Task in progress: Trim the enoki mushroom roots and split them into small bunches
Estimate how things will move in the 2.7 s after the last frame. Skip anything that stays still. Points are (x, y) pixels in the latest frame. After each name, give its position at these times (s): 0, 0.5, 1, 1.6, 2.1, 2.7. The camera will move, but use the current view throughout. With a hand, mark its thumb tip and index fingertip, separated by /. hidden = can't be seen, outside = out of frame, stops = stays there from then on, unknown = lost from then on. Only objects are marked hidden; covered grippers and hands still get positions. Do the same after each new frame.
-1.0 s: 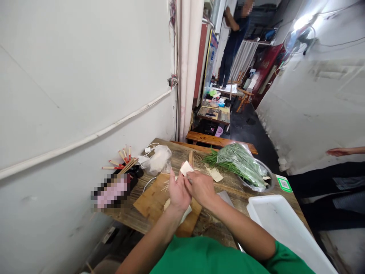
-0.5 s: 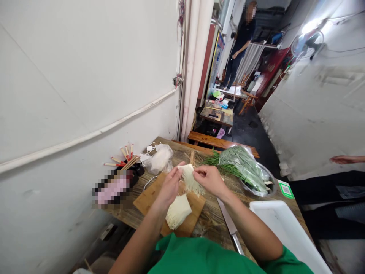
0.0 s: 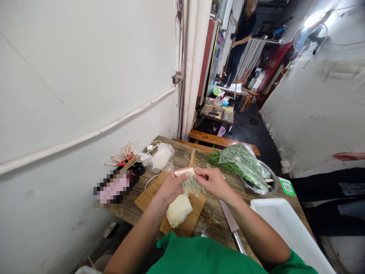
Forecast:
small enoki mushroom bunch: (189, 181) (192, 188) (200, 190) (201, 192) (204, 194) (206, 193)
bamboo skewer: hidden (220, 177) (226, 183) stops
left hand: (191, 174)/(195, 169) (194, 176)/(198, 174) (205, 179)/(207, 177) (205, 181)/(209, 181) (210, 182)/(213, 184) (214, 182)/(216, 182)
right hand: (195, 178)/(194, 184) (245, 190)/(229, 179) (251, 192)/(235, 184) (252, 193)/(235, 185) (254, 195)/(235, 186) (255, 192)/(236, 186)

